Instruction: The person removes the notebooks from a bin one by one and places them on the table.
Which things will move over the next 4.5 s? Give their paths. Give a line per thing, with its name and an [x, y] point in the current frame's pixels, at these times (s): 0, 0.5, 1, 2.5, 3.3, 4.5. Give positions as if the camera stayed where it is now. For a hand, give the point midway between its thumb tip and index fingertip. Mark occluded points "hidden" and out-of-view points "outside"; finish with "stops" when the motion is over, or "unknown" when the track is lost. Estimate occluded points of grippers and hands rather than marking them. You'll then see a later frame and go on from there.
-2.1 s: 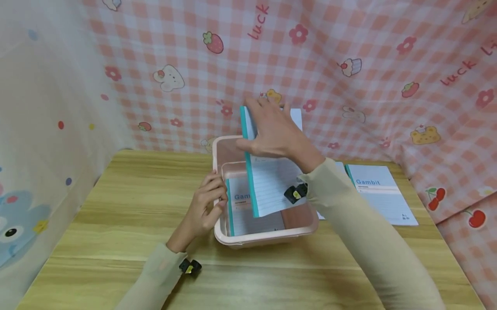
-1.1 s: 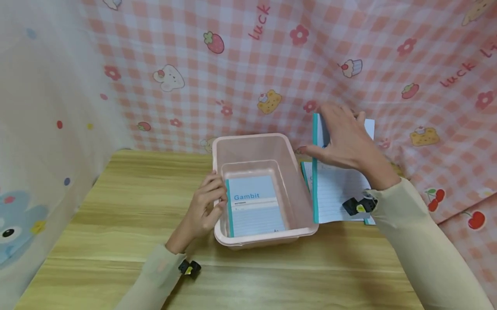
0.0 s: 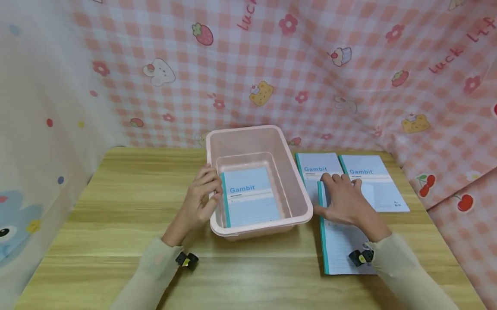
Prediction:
light blue notebook with teal spine: [349, 226] [343, 243] [346, 253] [349, 256] stops
right hand: [312, 193] [305, 209] [304, 218] [301, 162] [263, 144] [228, 161]

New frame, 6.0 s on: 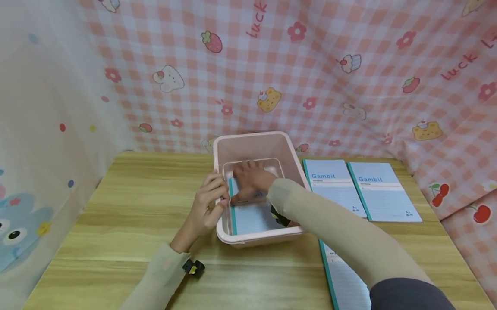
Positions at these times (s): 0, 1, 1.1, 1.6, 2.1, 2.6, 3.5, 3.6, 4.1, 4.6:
light blue notebook with teal spine: [257, 204] [259, 198] [259, 196] [259, 192] [260, 187] [262, 175] [281, 158] [285, 158] [317, 165] [360, 182]
right hand: [232, 186] [230, 178] [229, 176] [227, 167] [226, 157] [228, 148] [242, 124] [247, 124] [278, 132] [321, 151]

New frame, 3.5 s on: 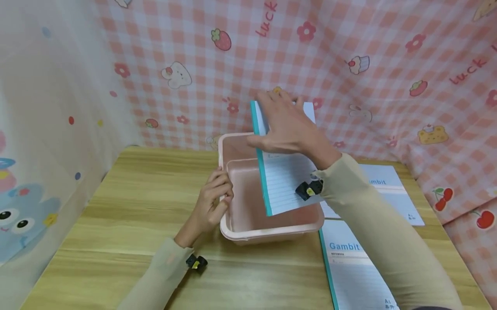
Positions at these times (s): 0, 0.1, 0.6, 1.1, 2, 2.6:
light blue notebook with teal spine: [288, 157] [293, 157] [324, 166] [365, 184] [418, 238] [425, 269]
right hand: [249, 122] [254, 123] [284, 131] [327, 151] [371, 198] [373, 229]

